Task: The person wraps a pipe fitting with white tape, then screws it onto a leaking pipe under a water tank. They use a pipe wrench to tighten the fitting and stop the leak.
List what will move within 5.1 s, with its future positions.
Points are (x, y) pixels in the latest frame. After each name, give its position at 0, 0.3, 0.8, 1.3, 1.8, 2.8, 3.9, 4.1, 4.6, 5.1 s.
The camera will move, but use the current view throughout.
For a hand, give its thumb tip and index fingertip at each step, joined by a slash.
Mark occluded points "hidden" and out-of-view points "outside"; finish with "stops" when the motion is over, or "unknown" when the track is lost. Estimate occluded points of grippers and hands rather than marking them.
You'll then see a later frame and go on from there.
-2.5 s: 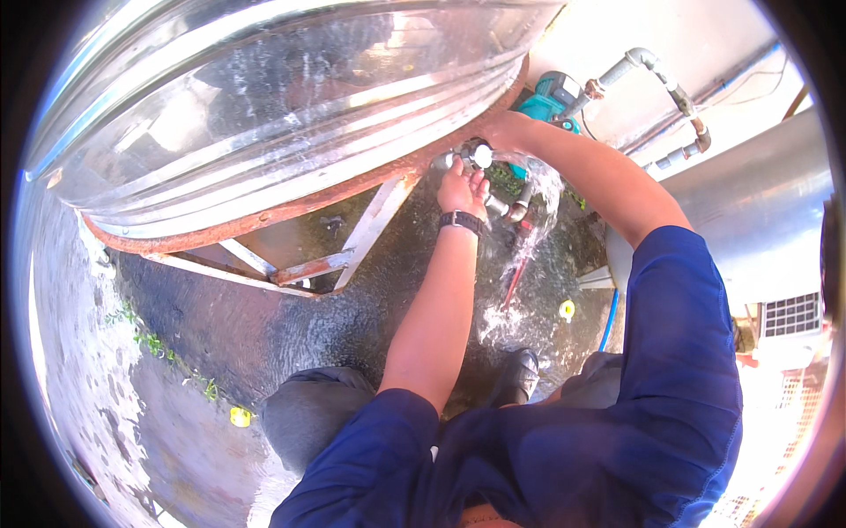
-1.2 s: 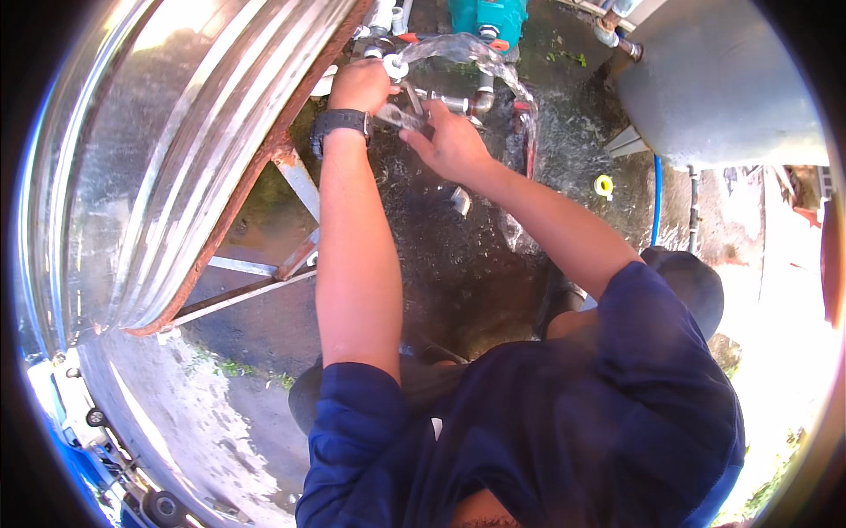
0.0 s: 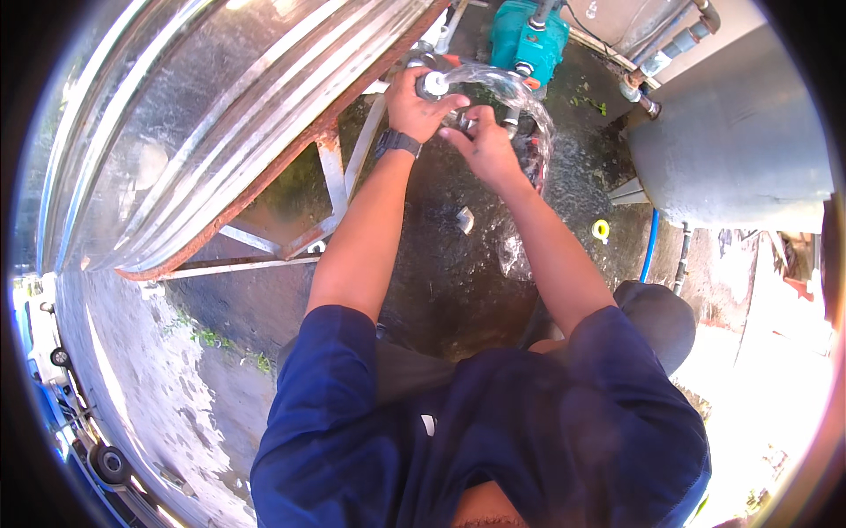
dark steel adjustable wrench: (460, 125) (462, 140) (424, 171) (445, 154) (455, 143) (455, 141) (457, 142) (446, 161) (439, 164) (465, 147)
left hand: (469, 102)/(428, 74) (470, 98)/(434, 74) (408, 49)/(434, 75) (397, 51)/(431, 73) (391, 58)/(427, 74) (397, 60)/(407, 72) (378, 60)/(414, 73) (395, 47)/(422, 69) (402, 43)/(424, 71) (387, 62)/(423, 75)
right hand: (447, 136)/(471, 119) (455, 154)/(467, 165) (410, 160)/(407, 166) (441, 161)/(441, 172) (449, 156)/(457, 165) (455, 162)/(466, 157) (471, 177)/(482, 172) (449, 207)/(451, 204) (431, 220)/(436, 218) (465, 180)/(479, 184)

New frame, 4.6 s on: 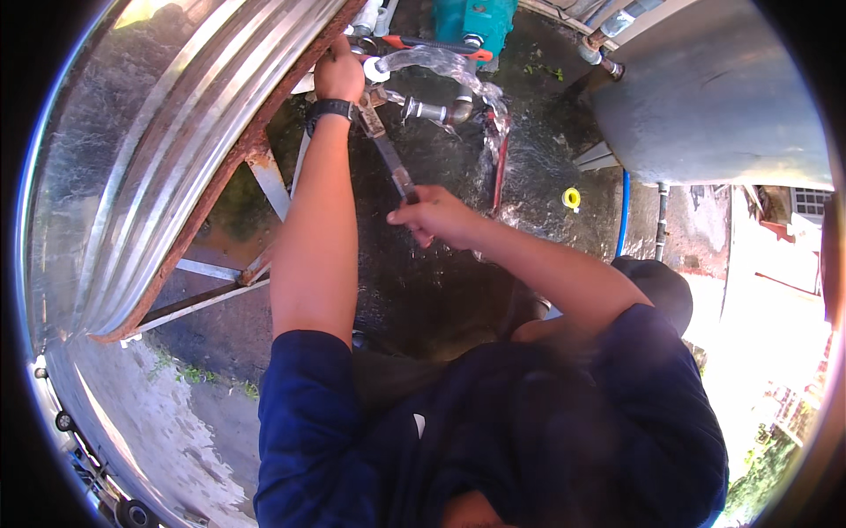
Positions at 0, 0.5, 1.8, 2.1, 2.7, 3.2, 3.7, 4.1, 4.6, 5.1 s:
dark steel adjustable wrench: (391, 156) (415, 132) (409, 127) (397, 122) (385, 113) (391, 115) (388, 126) (397, 154) (405, 209) (404, 248)
orange and black handled wrench: (434, 45) (434, 45) (434, 45) (434, 45) (434, 45) (421, 39) (408, 33) (581, 82) (436, 195) (327, 161)
left hand: (336, 31)/(364, 58) (322, 54)/(363, 63) (322, 62)/(344, 61) (334, 105)/(371, 100) (340, 85)/(385, 82) (349, 86)/(376, 81) (347, 93)/(375, 87) (367, 107)/(414, 129) (402, 159)/(411, 181) (396, 264)/(375, 271)
right hand: (391, 218)/(397, 213) (422, 168)/(437, 170) (415, 144)/(423, 134) (407, 144)/(412, 134) (542, 83)/(553, 86) (381, 53)/(385, 49) (410, 37)/(417, 30) (546, 65)/(561, 73) (395, 142)/(398, 159) (351, 115)/(337, 116)

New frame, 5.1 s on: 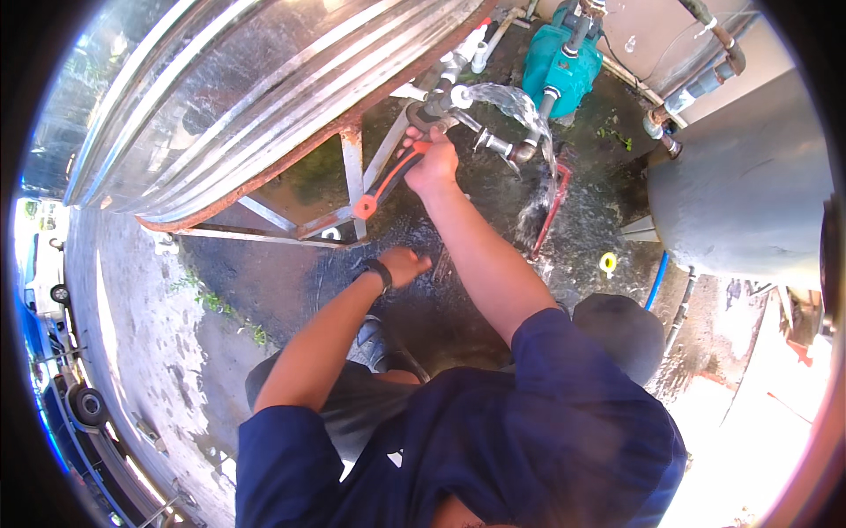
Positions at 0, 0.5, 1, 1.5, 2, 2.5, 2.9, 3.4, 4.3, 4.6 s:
dark steel adjustable wrench: (444, 259) (444, 259) (444, 259) (444, 259) (444, 259) (444, 259) (444, 259) (461, 252) (440, 137) (457, 160)
orange and black handled wrench: (402, 161) (408, 145) (432, 113) (433, 159) (429, 137) (438, 166) (446, 160) (453, 157) stops
left hand: (433, 270)/(412, 271) (422, 200)/(414, 178) (426, 123)/(406, 106) (442, 174)/(412, 146) (419, 150)/(404, 152) (448, 173)/(447, 189) (427, 159)/(454, 194) (435, 165)/(462, 191) (429, 117)/(463, 136) (428, 111)/(463, 135)
right hand: (433, 129)/(421, 126) (428, 124)/(413, 118) (431, 126)/(419, 121) (448, 121)/(429, 131) (446, 122)/(421, 130) (450, 118)/(435, 137) (459, 154)/(445, 168) (459, 214)/(472, 221) (450, 128)/(482, 116) (465, 136)/(488, 109)

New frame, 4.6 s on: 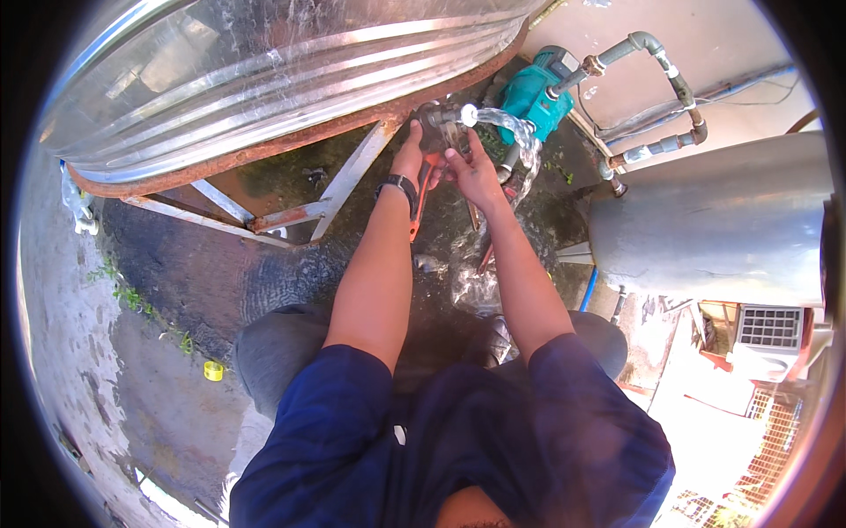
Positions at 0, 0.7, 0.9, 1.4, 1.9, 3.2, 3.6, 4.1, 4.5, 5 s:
dark steel adjustable wrench: (464, 174) (453, 175) (425, 179) (462, 156) (453, 167) (456, 162) (455, 159) (410, 174) (447, 163) (439, 180)
orange and black handled wrench: (424, 172) (430, 172) (424, 167) (425, 175) (424, 177) (425, 179) (427, 180) (425, 189) (425, 181) (430, 187)
right hand: (447, 151)/(469, 129) (449, 158)/(465, 141) (426, 161)/(434, 148) (467, 175)/(472, 140) (456, 176)/(463, 142) (452, 171)/(460, 142) (465, 172)/(471, 140) (425, 153)/(438, 147) (450, 173)/(461, 141) (445, 178)/(463, 145)

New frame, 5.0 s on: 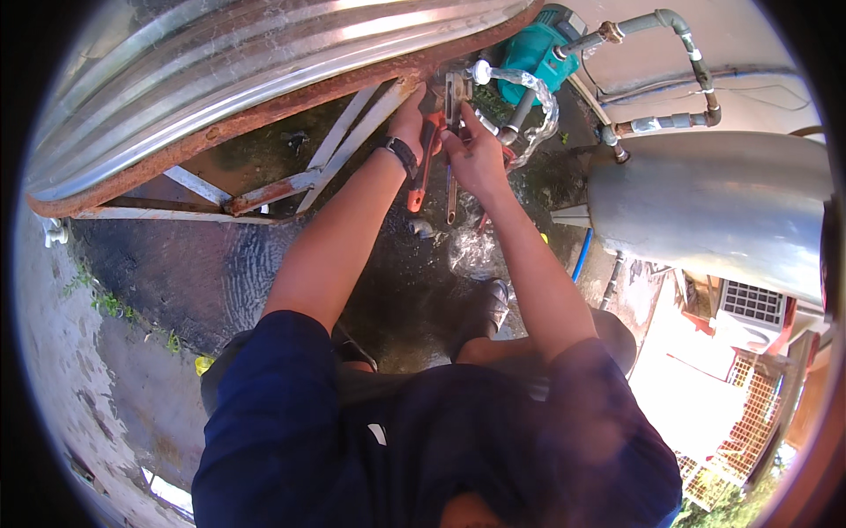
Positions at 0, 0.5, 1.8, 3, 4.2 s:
dark steel adjustable wrench: (452, 145) (453, 103) (472, 108) (472, 114) (468, 124)
right hand: (447, 138)/(466, 103) (444, 107)/(468, 94) (458, 111)/(477, 92) stops

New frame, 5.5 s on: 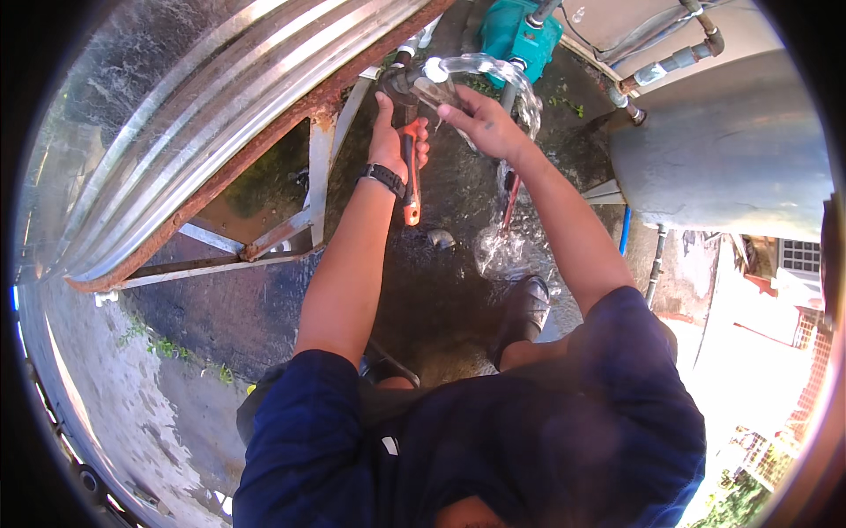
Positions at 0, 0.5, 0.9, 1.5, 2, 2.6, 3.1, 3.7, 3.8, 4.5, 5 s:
dark steel adjustable wrench: (456, 112) (446, 124) (377, 132) (438, 125) (464, 105) (437, 122) (444, 136) (379, 132) (387, 134) (484, 96) (443, 139)
orange and black handled wrench: (408, 150) (410, 150) (410, 201) (411, 149) (408, 146) (411, 148) (416, 152) (419, 128) (419, 129) (447, 123) (430, 147)
left hand: (374, 93)/(424, 125) (374, 93)/(421, 125) (376, 95)/(419, 115) (374, 92)/(424, 118) (370, 95)/(422, 126) (370, 95)/(418, 127) (377, 93)/(425, 125) (381, 96)/(424, 123) (377, 97)/(421, 123) (409, 85)/(444, 100) (392, 91)/(432, 119)
right hand: (439, 108)/(438, 101) (421, 110)/(427, 122) (385, 85)/(382, 87) (417, 105)/(421, 109) (451, 113)/(456, 81) (420, 120)/(423, 131) (454, 152)/(448, 174) (375, 107)/(368, 133) (383, 108)/(374, 141) (494, 107)/(489, 128) (445, 154)/(444, 184)

